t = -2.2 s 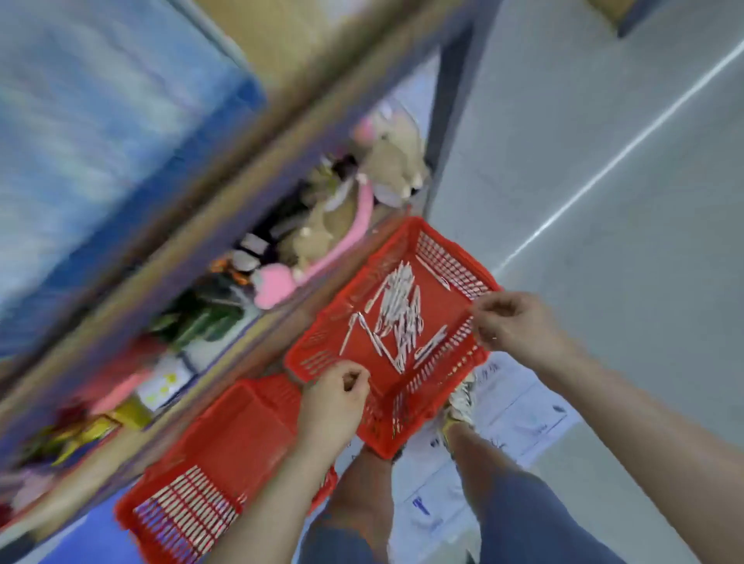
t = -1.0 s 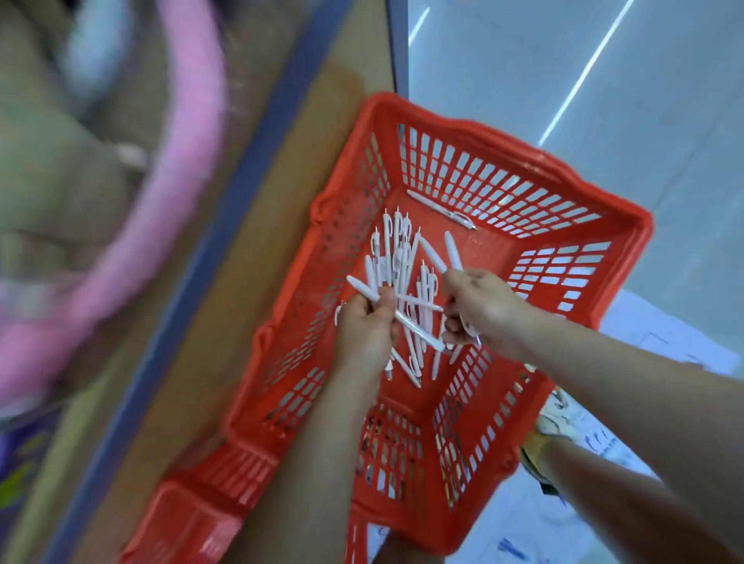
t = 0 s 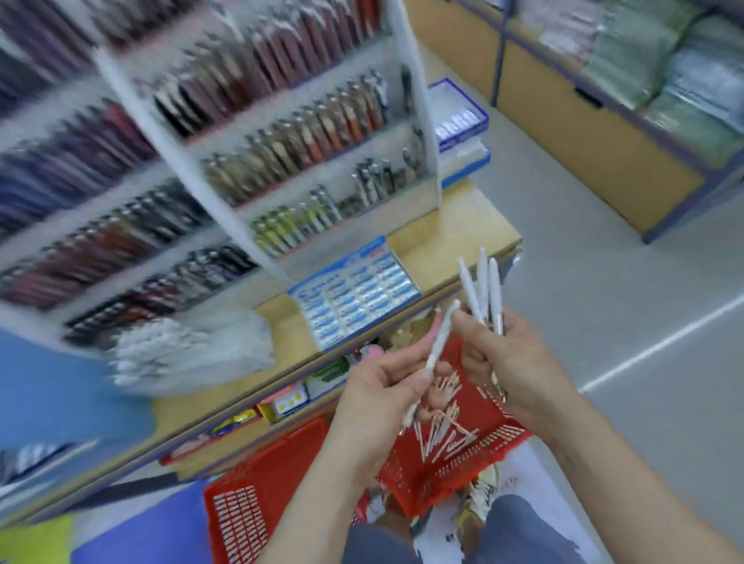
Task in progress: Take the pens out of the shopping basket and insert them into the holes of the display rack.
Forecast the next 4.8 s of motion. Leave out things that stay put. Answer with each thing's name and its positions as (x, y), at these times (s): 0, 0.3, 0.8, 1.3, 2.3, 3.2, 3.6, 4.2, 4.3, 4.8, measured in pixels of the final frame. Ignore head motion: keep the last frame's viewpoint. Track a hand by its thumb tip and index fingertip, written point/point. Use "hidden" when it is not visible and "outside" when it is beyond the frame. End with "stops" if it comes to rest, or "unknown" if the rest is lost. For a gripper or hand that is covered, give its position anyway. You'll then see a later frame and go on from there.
clear plastic pen rack with holes: (203, 351) (203, 351) (203, 351) (219, 356) (153, 349) (153, 349) (183, 355) (188, 360) stops
white click pen: (436, 349) (299, 343) (118, 361) (86, 372) hidden hidden hidden hidden hidden hidden
white click pen: (473, 302) (347, 278) (204, 312) (243, 311) (206, 306) (142, 330) (73, 360) (104, 373) (108, 371) (125, 373)
white click pen: (485, 300) (355, 267) (210, 301) (246, 303) (213, 298) (216, 285) (244, 316) (250, 329) (249, 327) (245, 324)
white click pen: (496, 305) (369, 277) (222, 302) (252, 303) (221, 296) (226, 289) (257, 310) (263, 324) (263, 323) (259, 319)
left hand: (431, 375)/(445, 338) (265, 360)/(281, 368) (47, 378)/(38, 368) (74, 358)/(86, 364) (122, 342)/(127, 340) (79, 343)/(84, 333) (36, 365)/(32, 354) (89, 362)/(105, 365) (93, 359)/(105, 358) (120, 366)/(121, 366)
right hand: (449, 316)/(463, 328) (326, 296)/(337, 308) (195, 332)/(202, 341) (231, 334)/(249, 334) (197, 296)/(191, 318) (198, 307)/(195, 312) (234, 334)/(245, 334) (236, 351)/(246, 347) (235, 350)/(245, 347) (232, 347)/(240, 344)

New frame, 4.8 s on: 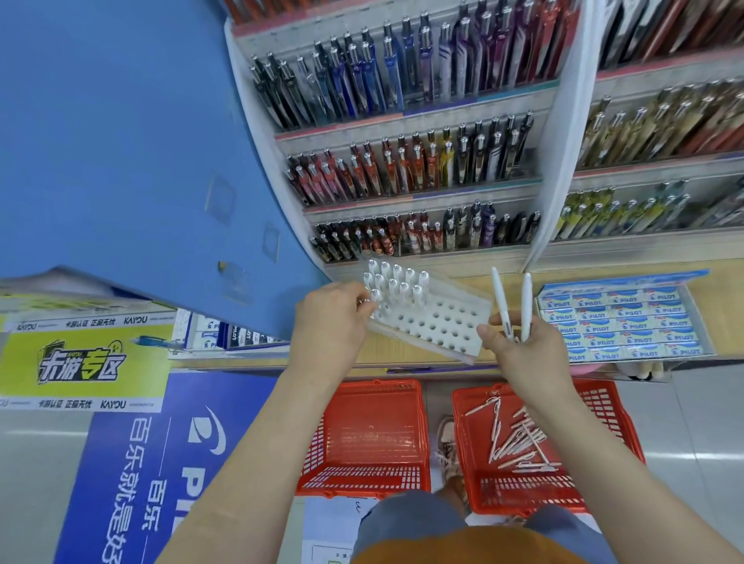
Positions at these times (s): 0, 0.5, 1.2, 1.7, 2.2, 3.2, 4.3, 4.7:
white click pen: (503, 307) (516, 303) (455, 304) (405, 293) (369, 295) hidden hidden hidden
white click pen: (525, 309) (538, 322) (551, 280) (502, 287) (499, 310) (486, 292) (363, 302) (374, 305)
left hand: (373, 297)/(368, 296) (377, 295)/(371, 291) (413, 307)/(424, 293) (362, 285)/(368, 270) (367, 281)/(372, 278) (413, 289)/(415, 305) (352, 285)/(356, 284) (373, 295)/(373, 294)
right hand: (479, 324)/(489, 325) (515, 298)/(495, 308) (512, 255)/(501, 280) (454, 295)/(451, 299) (488, 298)/(473, 286) (489, 283)/(482, 280) (483, 317)/(493, 310) (477, 325)/(484, 318)

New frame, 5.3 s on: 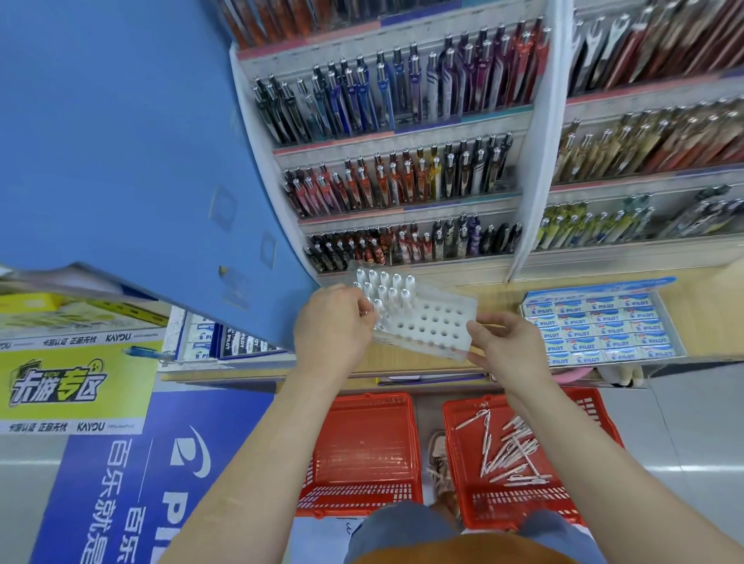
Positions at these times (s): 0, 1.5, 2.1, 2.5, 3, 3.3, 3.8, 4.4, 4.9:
white click pen: hidden hidden (534, 423) (545, 439) (699, 479) outside outside (487, 272) (413, 279)
white click pen: hidden hidden hidden (563, 455) outside outside outside (616, 298) (528, 295)
white click pen: hidden hidden hidden hidden outside outside outside (619, 292) (539, 294)
white click pen: hidden hidden hidden (565, 464) outside outside outside (637, 332) (548, 328)
left hand: (374, 305)/(369, 311) (518, 438)/(520, 440) (524, 426)/(515, 424) (532, 440)/(525, 442) (695, 484)/(699, 500) outside outside (428, 244)/(443, 237) (401, 261)/(408, 257)
right hand: (470, 321)/(473, 319) (554, 473)/(552, 467) (522, 455)/(524, 458) (557, 450)/(551, 454) outside outside outside (581, 298)/(578, 311) (519, 297)/(505, 292)

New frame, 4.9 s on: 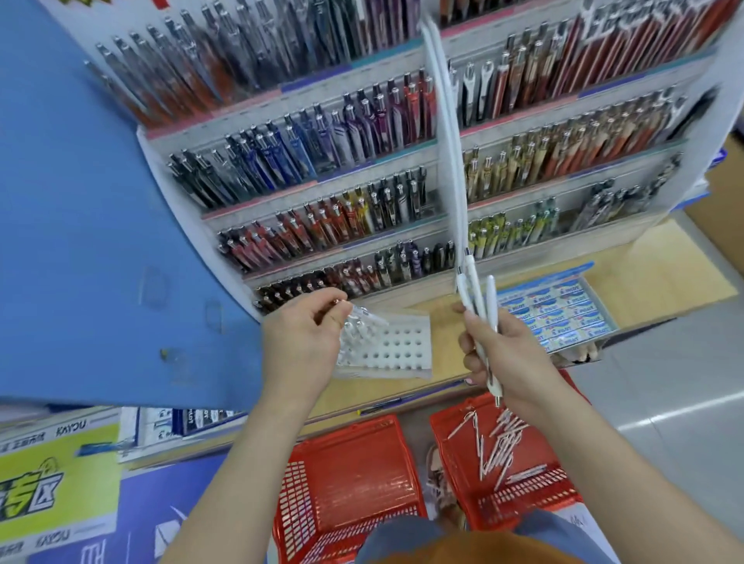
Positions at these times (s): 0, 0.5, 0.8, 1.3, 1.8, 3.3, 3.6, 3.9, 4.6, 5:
white click pen: (360, 316) (372, 324) (377, 315) hidden hidden hidden hidden hidden hidden hidden
white click pen: (470, 308) (476, 325) (467, 325) (443, 330) (387, 306) hidden hidden hidden hidden hidden
white click pen: (479, 305) (485, 313) (478, 316) (452, 318) (471, 291) (431, 313) (418, 314) (411, 308) (381, 321) (385, 318)
white click pen: (493, 335) (501, 340) (499, 347) (490, 350) (507, 339) (503, 332) (508, 328) (509, 332) (502, 340) (500, 345)
left hand: (345, 302)/(351, 297) (372, 307)/(372, 305) (386, 300)/(379, 296) (419, 306)/(426, 296) (335, 284)/(342, 276) (375, 289)/(384, 295) (384, 300)/(388, 293) (366, 297)/(373, 289) (379, 307)/(379, 309) (387, 298)/(383, 297)
right hand: (462, 312)/(450, 309) (469, 323)/(453, 316) (463, 330)/(443, 320) (450, 348)/(446, 354) (469, 309)/(450, 323) (463, 316)/(448, 326) (451, 330)/(444, 325) (459, 312)/(454, 302) (492, 314)/(470, 309) (488, 321)/(469, 316)

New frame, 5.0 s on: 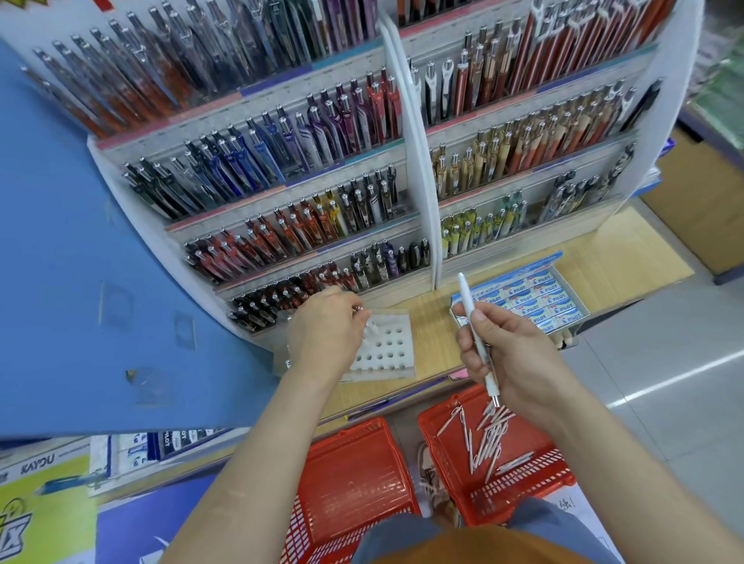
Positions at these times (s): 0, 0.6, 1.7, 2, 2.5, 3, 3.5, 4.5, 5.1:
white click pen: (479, 337) (450, 315) (318, 354) (324, 348) (323, 345) (328, 345) hidden hidden hidden
left hand: (366, 299)/(362, 299) (403, 338)/(413, 338) (304, 339)/(302, 337) (319, 333)/(312, 337) (327, 335)/(325, 331) (338, 340)/(328, 338) (427, 348)/(442, 337) (476, 437)/(470, 436) (474, 432)/(468, 432)
right hand: (467, 315)/(448, 312) (452, 302)/(452, 302) (411, 344)/(411, 340) (408, 346)/(411, 343) (407, 346)/(412, 341) (408, 345)/(412, 342) (561, 348)/(546, 345) (510, 437)/(511, 440) (494, 431)/(496, 438)

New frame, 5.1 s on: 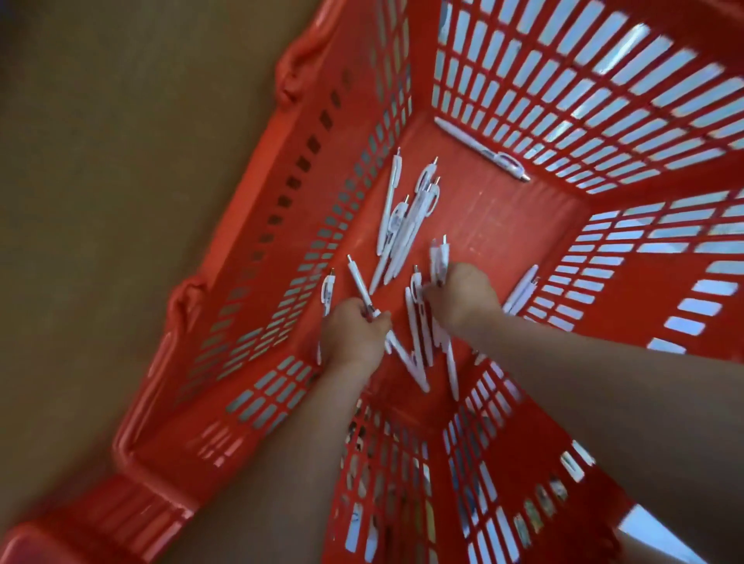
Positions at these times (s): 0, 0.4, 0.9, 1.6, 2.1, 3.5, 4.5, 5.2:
white click pen: (366, 299) (452, 280) hidden hidden hidden hidden hidden hidden
white click pen: (436, 273) (498, 265) hidden hidden hidden hidden hidden hidden
bunch of white click pens: (443, 277) (566, 377) hidden hidden hidden hidden hidden hidden
left hand: (387, 312)/(376, 318) (475, 315)/(512, 333) unknown
right hand: (429, 280)/(442, 290) (454, 265)/(445, 278) unknown

